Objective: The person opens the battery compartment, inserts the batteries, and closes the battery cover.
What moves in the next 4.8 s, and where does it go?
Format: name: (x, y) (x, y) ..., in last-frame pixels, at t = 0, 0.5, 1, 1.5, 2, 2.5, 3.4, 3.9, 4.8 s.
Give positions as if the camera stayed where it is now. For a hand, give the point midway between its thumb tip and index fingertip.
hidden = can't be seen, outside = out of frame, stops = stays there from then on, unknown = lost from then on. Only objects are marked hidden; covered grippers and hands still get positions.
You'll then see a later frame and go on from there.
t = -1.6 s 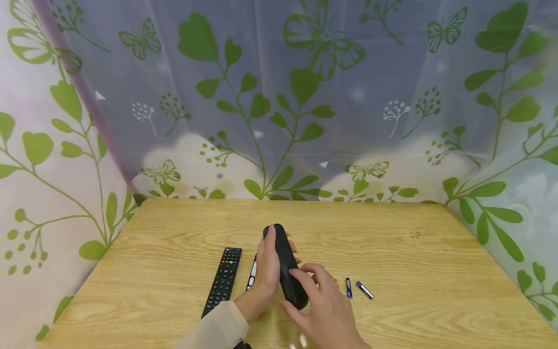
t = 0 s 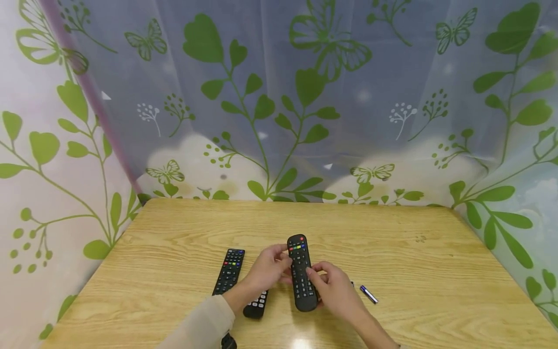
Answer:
black remote with white buttons: (258, 299) (258, 299) (258, 299) (258, 299) (258, 299) (258, 299) (252, 285) (249, 290) (247, 268)
left hand: (291, 248) (291, 257) (294, 268) (293, 268) (292, 266) (263, 245) (257, 269) (257, 273) (257, 242)
right hand: (304, 267) (303, 275) (304, 279) (304, 275) (304, 271) (287, 269) (265, 287) (263, 287) (267, 257)

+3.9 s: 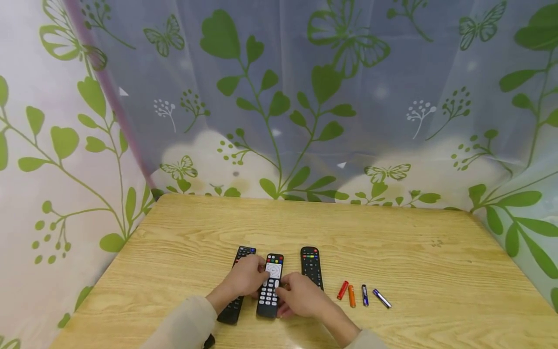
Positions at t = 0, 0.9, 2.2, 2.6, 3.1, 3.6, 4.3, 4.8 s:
black remote with white buttons: (270, 285) (271, 260) (273, 253) (272, 257) (267, 259) (265, 259) (266, 258) (270, 263)
left hand: (268, 271) (269, 240) (271, 232) (273, 229) (268, 232) (271, 233) (270, 233) (275, 237)
right hand: (275, 286) (279, 256) (275, 264) (274, 271) (274, 273) (268, 267) (266, 269) (268, 273)

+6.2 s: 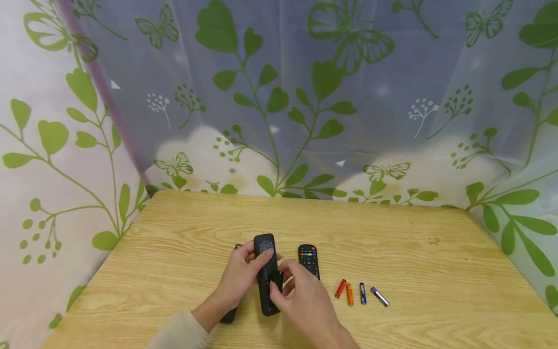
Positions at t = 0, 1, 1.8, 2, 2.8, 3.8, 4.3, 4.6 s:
black battery cover: (276, 284) (395, 262) (408, 273) (409, 273) (412, 281) stops
blue and silver battery: (379, 296) (379, 296) (379, 296) (379, 296) (376, 292) (312, 280) (275, 294) (274, 297)
right hand: (275, 272) (383, 255) (398, 267) (397, 265) (368, 288) (307, 269) (274, 282) (273, 286)

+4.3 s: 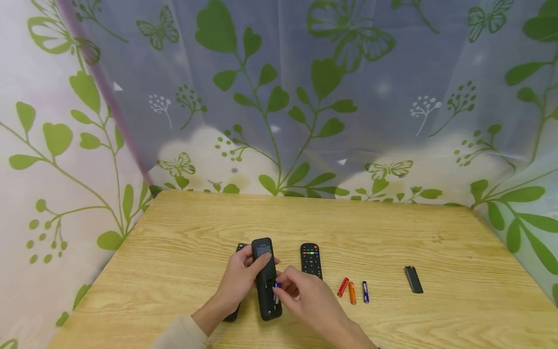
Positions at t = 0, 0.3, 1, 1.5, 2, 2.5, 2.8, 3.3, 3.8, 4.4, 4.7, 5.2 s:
black remote with white buttons: (267, 278) (267, 279) (262, 274) (266, 280) (267, 275) (268, 278) (266, 274) (266, 277) (267, 279) (258, 271) stops
blue and silver battery: (276, 293) (275, 295) (271, 284) (273, 292) (275, 294) (275, 296) (275, 294) (275, 298) (275, 300) (265, 289) stops
left hand: (270, 246) (271, 247) (265, 242) (270, 245) (270, 243) (272, 245) (270, 242) (269, 243) (270, 245) (261, 239) (262, 241) (263, 243)
right hand: (275, 281) (274, 285) (271, 284) (273, 291) (276, 280) (276, 283) (275, 282) (270, 280) (271, 284) (336, 266) (361, 278) (358, 285)

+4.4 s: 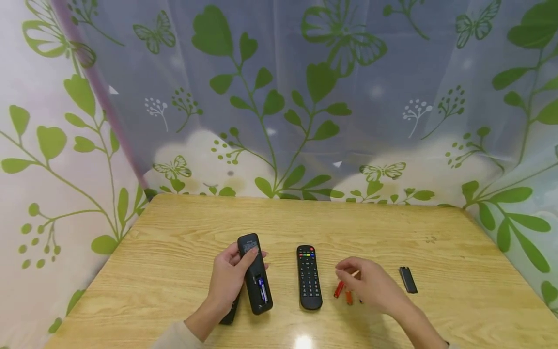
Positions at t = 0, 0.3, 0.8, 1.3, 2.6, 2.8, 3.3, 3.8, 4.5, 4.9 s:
blue and silver battery: (361, 293) (361, 293) (361, 289) (347, 281) (266, 298) (265, 296) (265, 291) stops
right hand: (332, 267) (357, 278) (354, 286) (341, 277) (264, 296) (265, 294) (270, 287) (270, 289) (286, 284) (347, 255)

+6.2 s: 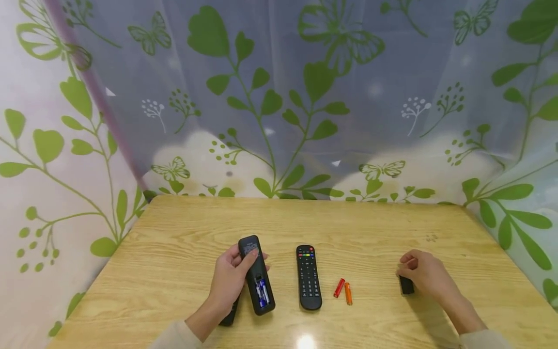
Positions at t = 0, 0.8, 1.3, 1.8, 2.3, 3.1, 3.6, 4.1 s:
black remote with white buttons: (256, 274) (265, 278) (267, 281) (266, 280) stops
black battery cover: (406, 282) (301, 283) (271, 299) (269, 298) (265, 294) (268, 295) stops
left hand: (258, 243) (267, 245) (269, 247) (266, 247) stops
right hand: (393, 262) (295, 261) (268, 278) (267, 281) (267, 278) (268, 279) (269, 279) (273, 270)

